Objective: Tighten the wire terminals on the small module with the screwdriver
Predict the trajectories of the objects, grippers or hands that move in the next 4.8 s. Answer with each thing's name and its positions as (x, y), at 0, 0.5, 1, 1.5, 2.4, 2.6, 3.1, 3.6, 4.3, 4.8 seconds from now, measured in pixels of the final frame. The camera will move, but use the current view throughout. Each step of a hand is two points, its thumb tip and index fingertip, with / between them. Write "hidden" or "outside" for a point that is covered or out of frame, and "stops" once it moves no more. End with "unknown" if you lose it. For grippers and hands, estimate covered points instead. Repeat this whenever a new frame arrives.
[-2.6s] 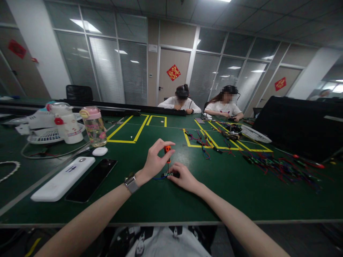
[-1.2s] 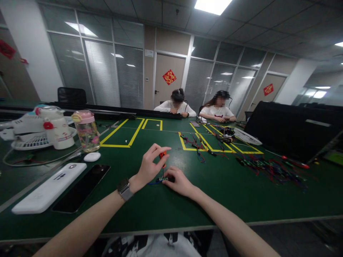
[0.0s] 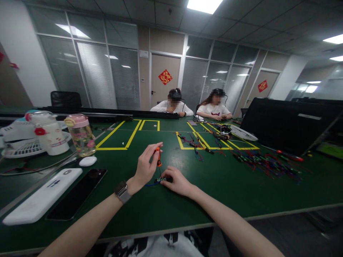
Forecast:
orange and black screwdriver: (159, 160) (160, 160) (160, 160) (158, 159) (161, 159) (163, 163) (164, 163) (168, 160) stops
left hand: (158, 152)/(163, 145) (158, 153)/(165, 145) (159, 153)/(166, 146) (161, 152)/(164, 147) (164, 153)/(166, 147) (166, 160)/(170, 150) (151, 165)/(150, 147) (122, 172)/(117, 162) (124, 182)/(121, 170) (120, 181)/(114, 171)
right hand: (162, 183)/(161, 181) (161, 183)/(161, 181) (162, 183)/(161, 181) (162, 183)/(162, 181) (155, 166)/(157, 160) (157, 165)/(157, 158) (160, 165)/(165, 150) (165, 159)/(169, 146) (164, 163)/(168, 150) (165, 163)/(169, 150)

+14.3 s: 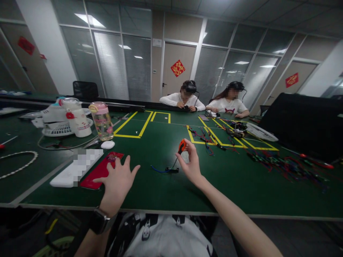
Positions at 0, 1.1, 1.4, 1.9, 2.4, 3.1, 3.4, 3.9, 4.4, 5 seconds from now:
left hand: (135, 163)/(128, 156) (135, 163)/(129, 156) (135, 164)/(129, 157) (135, 164)/(129, 157) (135, 164)/(128, 157) (137, 165)/(131, 157) (136, 165)/(127, 155) (117, 164)/(109, 159) unknown

